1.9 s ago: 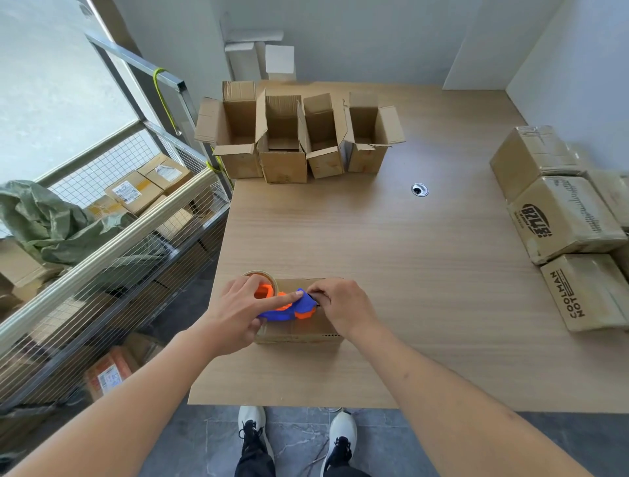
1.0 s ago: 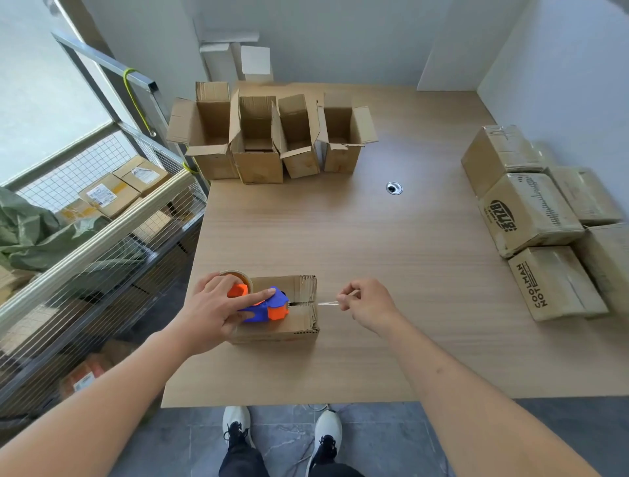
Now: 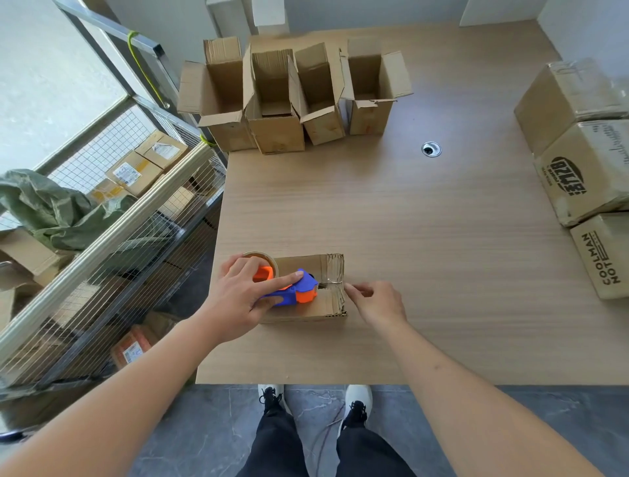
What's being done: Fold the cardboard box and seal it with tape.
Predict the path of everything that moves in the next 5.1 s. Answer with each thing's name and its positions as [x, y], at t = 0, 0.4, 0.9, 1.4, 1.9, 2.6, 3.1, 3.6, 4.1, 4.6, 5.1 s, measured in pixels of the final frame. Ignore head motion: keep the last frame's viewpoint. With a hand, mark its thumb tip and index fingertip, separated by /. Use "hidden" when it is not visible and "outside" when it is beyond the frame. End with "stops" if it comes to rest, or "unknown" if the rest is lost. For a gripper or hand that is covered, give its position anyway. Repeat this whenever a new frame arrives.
blue and orange tape dispenser: [283, 285] [282, 284] [272, 293] [209, 285] [207, 291] [231, 307] [233, 311] [224, 296] [221, 293] [246, 296] [238, 316]
small cardboard box with white label: [303, 288] [296, 287] [288, 289] [289, 288] [298, 285] [319, 281] [324, 280] [327, 267] [305, 267] stops
left hand: [277, 290]/[295, 268] [277, 289]/[297, 265] [277, 278]/[298, 262] [213, 274]/[234, 270] [212, 281]/[230, 273] [232, 297]/[249, 285] [236, 299]/[251, 288] [215, 305]/[234, 267] [207, 307]/[230, 270] [236, 299]/[260, 264] [233, 307]/[261, 282]
right hand: [347, 283]/[351, 283] [334, 273]/[330, 253] [336, 273]/[332, 257] [330, 271]/[327, 254] [342, 279]/[338, 251] [275, 273]/[300, 241] [277, 289]/[298, 243] [296, 306]/[309, 252] [270, 288]/[260, 266] [280, 272]/[278, 272] [309, 299]/[306, 302]

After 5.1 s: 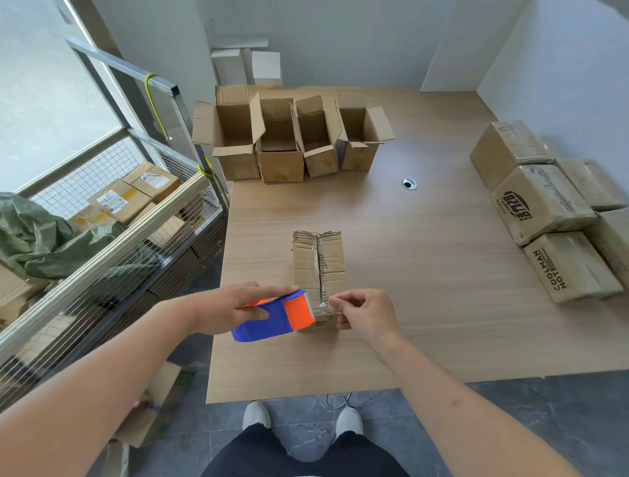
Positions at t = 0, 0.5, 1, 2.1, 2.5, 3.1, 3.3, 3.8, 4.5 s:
blue and orange tape dispenser: [273, 317] [261, 327] [259, 323] [265, 323] [243, 323] [233, 327] [236, 324] [234, 290] [219, 281]
left hand: [266, 309]/[295, 284] [260, 315]/[289, 294] [261, 311]/[287, 296] [262, 316]/[284, 296] [238, 315]/[259, 294] [245, 310]/[258, 303] [238, 309]/[254, 297] [229, 286]/[245, 261] [215, 283]/[232, 253]
right hand: [332, 302]/[330, 304] [341, 304]/[338, 305] [352, 306]/[350, 308] [321, 310]/[306, 287] [315, 311]/[304, 286] [291, 314]/[302, 289] [293, 313]/[303, 291] [354, 313]/[322, 286] [280, 290]/[294, 275]

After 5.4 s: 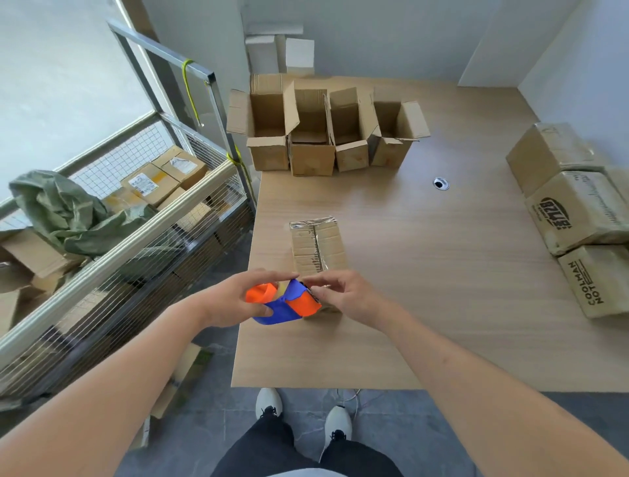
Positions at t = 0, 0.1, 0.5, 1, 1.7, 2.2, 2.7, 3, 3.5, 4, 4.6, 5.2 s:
blue and orange tape dispenser: [282, 301] [289, 307] [313, 331] [262, 320] [269, 303] [267, 313] [252, 314] [257, 315] [254, 314] [272, 309] [268, 317] [274, 313]
left hand: [268, 312]/[295, 273] [273, 316]/[300, 277] [294, 322]/[319, 289] [258, 304]/[283, 286] [265, 292]/[286, 278] [261, 308]/[284, 287] [246, 308]/[268, 288] [254, 307]/[274, 292] [255, 304]/[267, 286] [284, 320]/[278, 286] [269, 298]/[273, 275] [313, 304]/[317, 295]
right hand: [314, 288]/[302, 282] [317, 289]/[306, 288] [332, 296]/[328, 296] [360, 287]/[359, 287] [355, 287]/[362, 281] [319, 298]/[306, 272] [314, 301]/[303, 273] [313, 300]/[303, 273] [297, 305]/[299, 272] [299, 299]/[302, 276] [285, 289]/[298, 278] [324, 297]/[329, 298]

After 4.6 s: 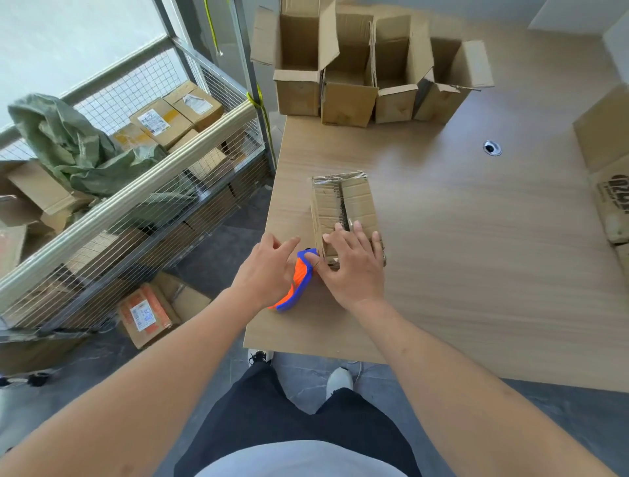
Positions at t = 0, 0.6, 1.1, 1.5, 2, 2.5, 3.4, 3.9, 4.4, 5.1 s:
small cardboard box with white label: [345, 221] [348, 223] [350, 225] [350, 227] [350, 226] [351, 224] [400, 252] [389, 252] [391, 252] [378, 257]
left hand: [290, 260]/[296, 236] [339, 272]/[344, 262] [337, 271]/[345, 260] [335, 272]/[344, 259] [330, 272]/[345, 259] [339, 271]/[347, 257] [360, 251]/[378, 226] [372, 307]/[366, 255] [369, 304]/[368, 255] [355, 302]/[357, 270]
right hand: [311, 252]/[325, 241] [354, 266]/[359, 268] [382, 270]/[380, 260] [376, 268]/[381, 250] [380, 267]/[378, 259] [363, 261]/[382, 256] [430, 271]/[421, 239] [411, 271]/[394, 235] [370, 298]/[369, 255] [373, 315]/[370, 254]

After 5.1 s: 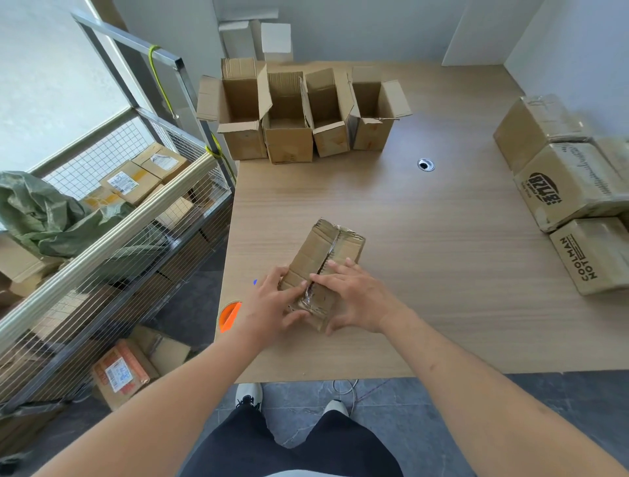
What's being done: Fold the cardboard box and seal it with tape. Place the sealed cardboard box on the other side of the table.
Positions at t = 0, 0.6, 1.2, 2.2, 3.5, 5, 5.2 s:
small cardboard box with white label: [322, 272] [316, 267] [315, 267] [317, 259] [371, 188] outside [621, 185]
left hand: [306, 318]/[305, 287] [314, 313]/[311, 295] [297, 315]/[305, 289] [267, 280]/[274, 245] [308, 134]/[316, 87] [607, 161]/[596, 137] [597, 152]/[584, 131]
right hand: [324, 328]/[314, 271] [347, 300]/[317, 277] [331, 302]/[319, 285] [283, 290]/[309, 243] [319, 165]/[379, 127] outside outside

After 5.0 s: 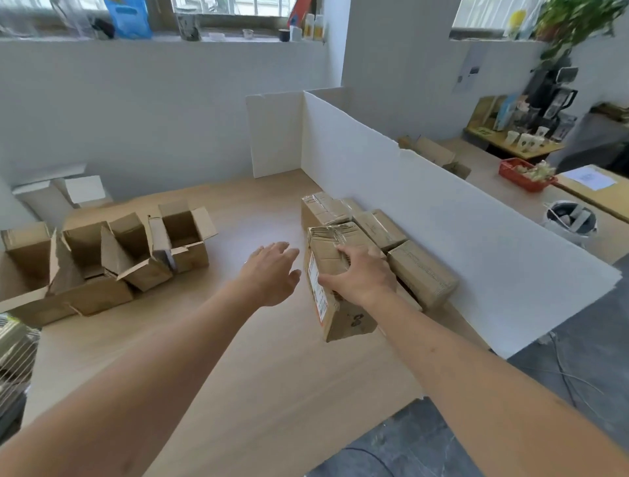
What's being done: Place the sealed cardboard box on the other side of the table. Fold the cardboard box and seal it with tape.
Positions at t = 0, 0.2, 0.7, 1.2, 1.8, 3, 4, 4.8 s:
small cardboard box with white label: [341, 281] [342, 266] [320, 236] [296, 229] stops
small cardboard box with torn flap: [184, 238] [184, 238] [184, 238] [184, 238] [184, 238] [200, 246] [195, 395] [152, 441]
left hand: [298, 269]/[294, 250] [306, 255]/[301, 240] [295, 232]/[285, 225] [277, 229]/[271, 221] [266, 229]/[259, 221] [175, 278]/[172, 258] [157, 432]/[150, 398] outside/[75, 444]
right hand: [318, 277]/[337, 246] [324, 258]/[337, 233] [307, 229]/[315, 213] [281, 226]/[293, 212] [280, 220]/[291, 211] [213, 267]/[206, 265] [233, 392]/[230, 398] [205, 423]/[183, 405]

